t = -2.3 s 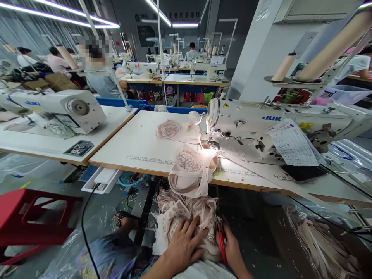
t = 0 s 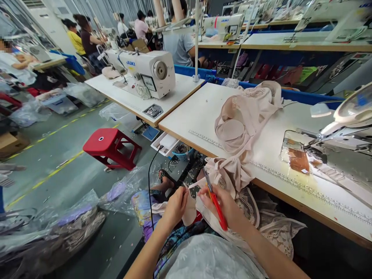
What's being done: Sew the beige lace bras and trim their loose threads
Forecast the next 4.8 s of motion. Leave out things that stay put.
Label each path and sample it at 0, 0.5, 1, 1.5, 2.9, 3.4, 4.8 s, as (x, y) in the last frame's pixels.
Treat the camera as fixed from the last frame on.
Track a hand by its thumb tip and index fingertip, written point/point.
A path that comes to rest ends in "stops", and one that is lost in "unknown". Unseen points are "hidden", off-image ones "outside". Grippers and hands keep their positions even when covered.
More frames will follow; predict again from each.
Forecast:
red and yellow scissors: (214, 198) (208, 222) (215, 210) (215, 213) (231, 214) (232, 214) (228, 209)
left hand: (188, 193)/(187, 197) (192, 204)/(190, 211) (201, 208)/(200, 212) (202, 206)/(199, 213) (197, 206)/(195, 214) (199, 203)/(196, 212) (211, 195)/(210, 202)
right hand: (200, 197)/(200, 196) (196, 220)/(206, 226) (203, 209)/(203, 208) (203, 210)/(205, 210) (218, 211)/(222, 212) (218, 209)/(225, 211) (218, 207)/(217, 199)

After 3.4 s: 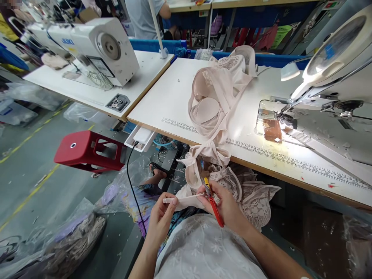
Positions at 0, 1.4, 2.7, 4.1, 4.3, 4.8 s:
red and yellow scissors: (212, 199) (205, 197) (208, 194) (206, 183) stops
beige lace bra: (199, 175) (198, 175) (196, 179) (214, 206) stops
left hand: (177, 197)/(177, 205) (186, 188)/(188, 193) (177, 188)/(180, 186) (181, 188)/(178, 191) (180, 188)/(175, 192) (183, 186)/(184, 181)
right hand: (197, 198)/(205, 197) (197, 196)/(194, 190) (198, 194)/(194, 188) (199, 185)/(212, 179) (204, 183)/(219, 183) (203, 183)/(211, 181)

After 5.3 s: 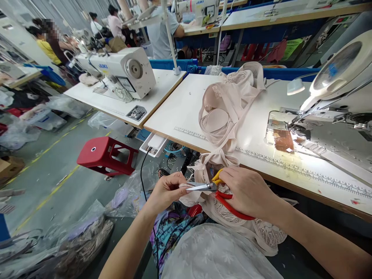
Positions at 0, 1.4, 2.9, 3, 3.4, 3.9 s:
red and yellow scissors: (215, 190) (208, 201) (289, 232) (260, 195) (215, 154) (217, 158)
beige lace bra: (224, 212) (213, 196) (246, 225) (242, 219) stops
left hand: (193, 188)/(190, 193) (182, 209)/(189, 210) (198, 172)/(196, 170) (201, 166)/(200, 171) (204, 175)/(204, 180) (209, 169)/(206, 167)
right hand: (218, 188)/(221, 186) (202, 205)/(204, 201) (281, 222)/(271, 211) (257, 189)/(247, 182) (219, 152)/(217, 153) (222, 156)/(219, 156)

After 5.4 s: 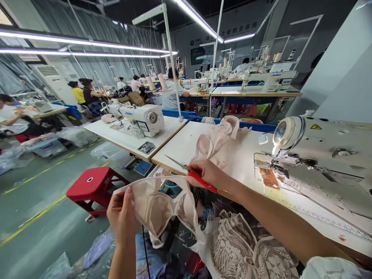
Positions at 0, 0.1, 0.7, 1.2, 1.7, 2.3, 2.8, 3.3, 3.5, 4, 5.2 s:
red and yellow scissors: (192, 173) (186, 186) (192, 204) (210, 251) (210, 247) (206, 230) (215, 234) (218, 237) (219, 238) (224, 232) (211, 227)
beige lace bra: (169, 205) (161, 205) (187, 215) (191, 231) (192, 227) (196, 217) (209, 205) (220, 200) (220, 201) (216, 201) (221, 205)
left hand: (133, 190)/(132, 194) (136, 193)/(136, 197) (184, 214)/(186, 219) (187, 234)/(188, 240) (188, 230)/(190, 237) (192, 231)/(194, 241) (184, 236)/(189, 240) (181, 240)/(187, 237) (183, 237)/(187, 235) (183, 230)/(185, 232) (196, 216)/(197, 221)
right hand: (187, 182)/(192, 181) (177, 193)/(181, 190) (186, 205)/(189, 206) (198, 252)/(209, 263) (197, 238)/(208, 247) (192, 232)/(197, 233) (203, 238)/(204, 237) (206, 233)/(212, 236) (209, 229)/(215, 234) (210, 227)/(212, 227) (205, 225)/(202, 220)

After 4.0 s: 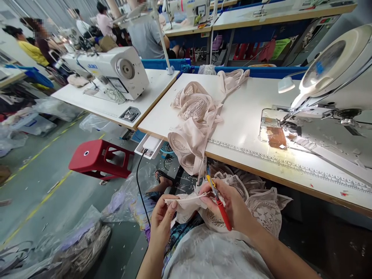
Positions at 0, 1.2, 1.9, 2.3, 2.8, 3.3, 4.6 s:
red and yellow scissors: (218, 200) (205, 196) (206, 191) (211, 187) (211, 188) (199, 193) (275, 228)
beige lace bra: (203, 209) (209, 208) (210, 210) (234, 222) (236, 221) (211, 209) (235, 218)
left hand: (174, 200)/(178, 199) (186, 189)/(190, 191) (184, 184)/(182, 192) (185, 187)/(182, 195) (186, 190)/(181, 198) (172, 198)/(174, 205) (202, 176)/(199, 170)
right hand: (203, 196)/(205, 196) (198, 195)/(195, 191) (192, 190)/(198, 189) (206, 194)/(216, 187) (214, 186)/(222, 188) (193, 194)/(197, 191) (273, 222)/(264, 213)

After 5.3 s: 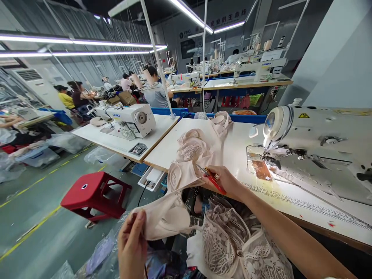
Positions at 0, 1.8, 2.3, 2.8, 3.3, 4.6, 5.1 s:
red and yellow scissors: (212, 178) hidden (203, 235) (204, 237) (204, 235) hidden (222, 232)
beige lace bra: (171, 205) (196, 245) (195, 245) (196, 247) (196, 246) (200, 239) (201, 237)
left hand: (142, 212)/(142, 212) (181, 228)/(183, 234) (184, 229)/(183, 236) (185, 226)/(189, 233) (189, 229)/(192, 237) (176, 231)/(180, 230) (177, 229)/(182, 228)

